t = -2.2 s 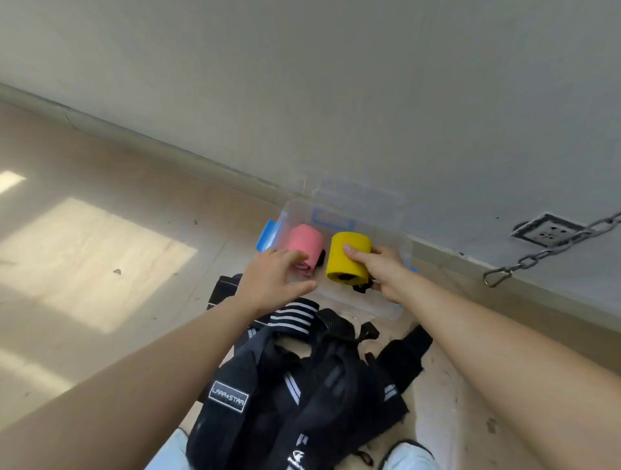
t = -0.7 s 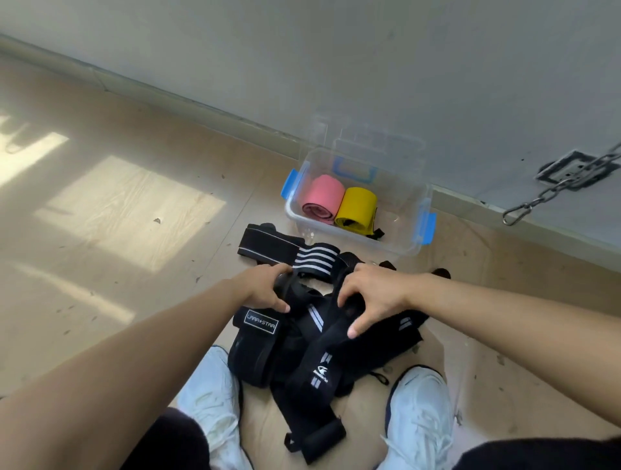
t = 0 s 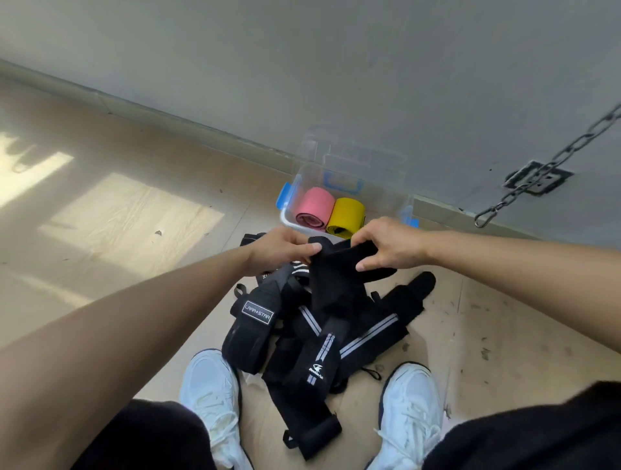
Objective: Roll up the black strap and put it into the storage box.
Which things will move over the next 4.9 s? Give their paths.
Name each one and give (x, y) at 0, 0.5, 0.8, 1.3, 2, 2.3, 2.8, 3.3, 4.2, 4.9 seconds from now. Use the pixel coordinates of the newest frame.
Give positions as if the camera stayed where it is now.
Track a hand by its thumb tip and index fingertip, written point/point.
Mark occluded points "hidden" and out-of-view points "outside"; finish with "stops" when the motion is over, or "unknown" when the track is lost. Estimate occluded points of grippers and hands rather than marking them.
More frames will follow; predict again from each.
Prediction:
black wrist strap with white label: (340, 266) (333, 240) (268, 244) (288, 219) (237, 251) (237, 250) (250, 256) (237, 248) (237, 255) (244, 259)
black strap with two grey stripes: (371, 336) (371, 336) (371, 336) (371, 336) (371, 336) (371, 336) (339, 331) (329, 292) (339, 305) (402, 285)
long black strap with logo tab: (309, 392) (309, 392) (309, 392) (309, 392) (309, 392) (309, 392) (309, 392) (309, 392) (309, 392) (302, 381)
left hand: (318, 249)/(318, 262) (259, 209)/(248, 221) (269, 193)/(257, 207) (289, 154)/(278, 153) (245, 233)/(245, 232) (243, 236)/(240, 235) (260, 243)/(258, 240) (244, 234)/(242, 229) (247, 242)/(245, 238) (244, 247)/(247, 246)
right hand: (355, 265)/(350, 254) (394, 274)/(380, 263) (340, 258)/(336, 239) (306, 185)/(299, 182) (350, 270)/(348, 267) (345, 299)/(351, 264) (316, 296)/(310, 284) (332, 279)/(327, 253) (365, 269)/(381, 281) (319, 362)/(298, 341)

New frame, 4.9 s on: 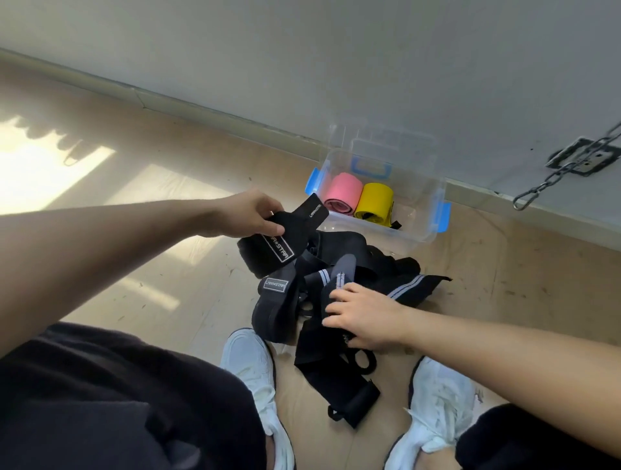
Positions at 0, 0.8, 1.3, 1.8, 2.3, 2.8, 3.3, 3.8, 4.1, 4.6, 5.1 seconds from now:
black wrist strap with white label: (279, 242) (268, 228) (277, 230) (274, 229) (258, 229) (260, 234) (250, 237) (250, 241) (265, 233) (316, 233) (302, 255)
black wrist strap with white label: (277, 295) (277, 295) (277, 295) (277, 295) (277, 295) (277, 295) (271, 288) (279, 282) (324, 279) (444, 292) (375, 289)
long black strap with logo tab: (333, 360) (379, 378) (380, 372) (395, 356) stops
left hand: (279, 231)/(281, 230) (265, 212)/(271, 213) (277, 214)/(284, 214) (271, 212)/(277, 213) (252, 211)/(258, 211) (251, 217)/(259, 220) (237, 216)/(247, 225) (238, 220)/(248, 228) (258, 208)/(268, 215) (337, 212)/(338, 206) (355, 244)/(345, 243)
right hand: (351, 342)/(330, 322) (384, 389)/(377, 354) (374, 355)/(368, 354) (348, 299)/(341, 259) (334, 321)/(335, 272) (314, 297)/(319, 290) (288, 290)/(298, 266) (295, 277)/(297, 268) (354, 272)/(347, 261) (420, 260)/(401, 246) (383, 252)/(360, 243)

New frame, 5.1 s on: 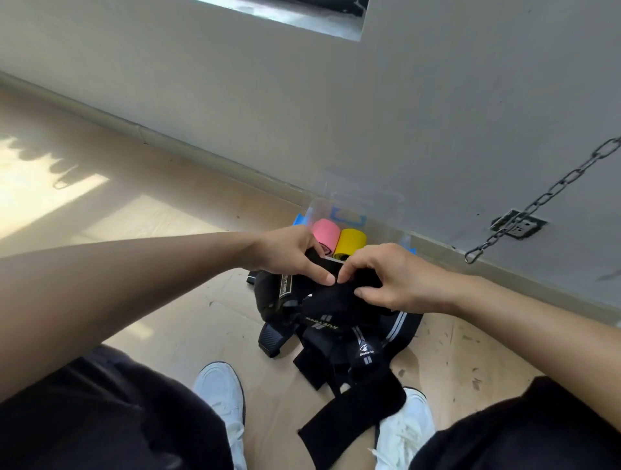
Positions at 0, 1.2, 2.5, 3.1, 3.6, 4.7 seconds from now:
black wrist strap with white label: (286, 288) (317, 250) (316, 233) (308, 237) (311, 242) (318, 239)
black wrist strap with white label: (347, 300) (391, 223) (383, 210) (355, 244) (348, 245) (345, 239)
left hand: (332, 281)/(324, 280) (318, 249)/(323, 250) (303, 215)/(301, 224) (309, 215)/(319, 225) (311, 236)/(317, 232) (325, 227)/(310, 234)
right hand: (355, 290)/(337, 280) (388, 191)/(367, 199) (369, 195)/(362, 211) (329, 231)/(349, 242) (323, 235)/(345, 221) (327, 246)/(331, 233)

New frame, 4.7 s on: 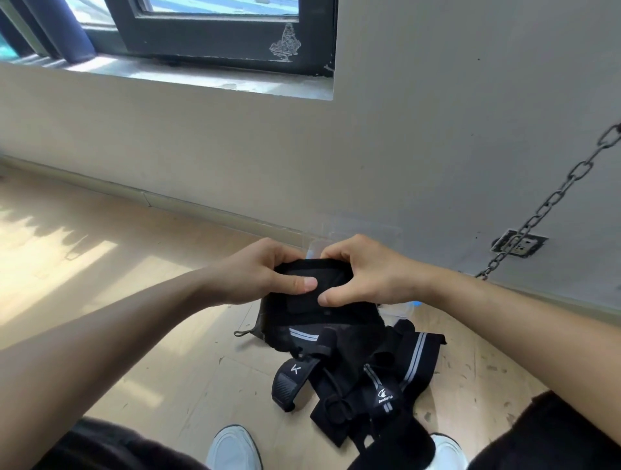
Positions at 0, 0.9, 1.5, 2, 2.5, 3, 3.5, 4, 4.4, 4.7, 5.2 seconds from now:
black wrist strap with white label: (312, 294) (322, 286) (325, 294) (322, 290) (336, 279) (322, 255) (343, 257) (325, 263) (306, 253) (310, 245) (312, 217)
black wrist strap with white label: (335, 296) (334, 284) (340, 295) (330, 288) (341, 279) (324, 256) (345, 257) (325, 263) (306, 253) (310, 245) (312, 217)
left hand: (317, 282)/(305, 288) (309, 262)/(310, 265) (313, 279)/(305, 277) (312, 274)/(295, 285) (304, 262)/(298, 263) (294, 243)/(302, 236) (291, 293)/(298, 289) (320, 242)/(321, 208) (304, 206)/(307, 212) (299, 199)/(309, 203) (295, 183)/(301, 169)
right hand: (322, 300)/(325, 286) (339, 259)/(351, 252) (352, 288)/(354, 284) (341, 255)/(355, 256) (357, 256)/(366, 256) (328, 246)/(327, 233) (370, 199)/(367, 205) (341, 217)/(328, 237) (326, 214)/(319, 206) (324, 194)/(317, 194) (324, 167)/(321, 165)

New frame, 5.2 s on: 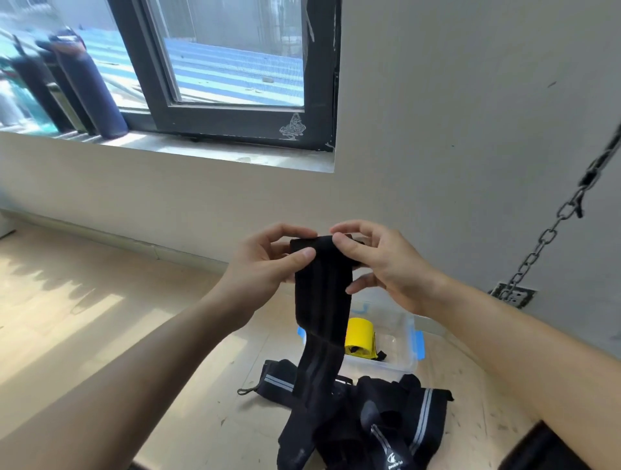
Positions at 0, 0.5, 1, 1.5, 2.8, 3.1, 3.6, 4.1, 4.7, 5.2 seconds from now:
black wrist strap with white label: (323, 281) (330, 273) (328, 284) (334, 288) (328, 291) (332, 284) (328, 285) (330, 280) (330, 281) (335, 280)
black wrist strap with white label: (323, 281) (330, 273) (328, 284) (334, 288) (328, 291) (332, 284) (328, 285) (330, 280) (330, 281) (335, 280)
left hand: (308, 253)/(313, 241) (317, 253)/(322, 245) (317, 270)/(320, 254) (325, 260)/(334, 263) (319, 279)/(324, 261) (321, 282)/(324, 257) (322, 274)/(324, 263) (322, 275)/(324, 249) (324, 275)/(326, 257) (335, 282)/(335, 264)
right hand: (333, 240)/(329, 237) (341, 250)/(337, 241) (336, 264)/(332, 250) (341, 269)/(338, 258) (337, 268)/(330, 263) (340, 269)/(334, 261) (335, 280)/(332, 255) (342, 263)/(334, 261) (337, 274)/(332, 254) (344, 270)/(340, 253)

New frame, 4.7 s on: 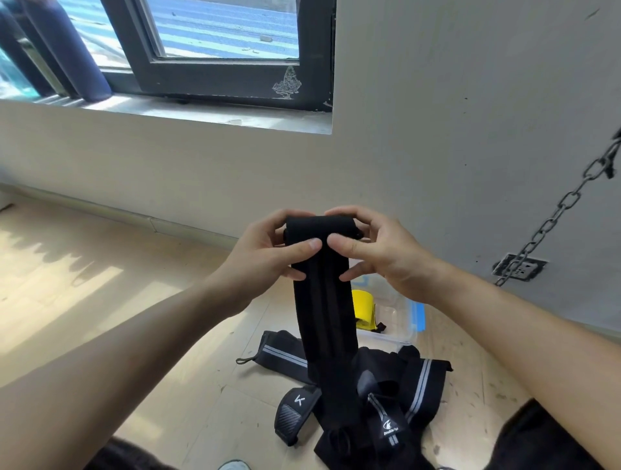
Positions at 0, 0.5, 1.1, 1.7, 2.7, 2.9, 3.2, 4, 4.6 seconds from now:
black wrist strap with white label: (321, 250) (328, 249) (322, 248) (322, 248) (318, 240) (314, 238) (320, 239) stops
black wrist strap with white label: (321, 250) (328, 249) (322, 248) (322, 248) (318, 240) (314, 238) (320, 239) stops
left hand: (315, 244)/(318, 224) (326, 251)/(328, 232) (318, 248)/(318, 221) (315, 238)/(318, 233) (315, 234)/(320, 221) (318, 247)/(310, 212) (316, 263)/(314, 215) (318, 250)/(315, 215) (314, 238)/(325, 224)
right hand: (329, 242)/(325, 221) (337, 238)/(333, 220) (334, 223)/(323, 232) (329, 249)/(322, 215) (334, 242)/(325, 209) (336, 219)/(319, 223) (334, 239)/(327, 217) (339, 222)/(318, 228) (335, 250)/(325, 215)

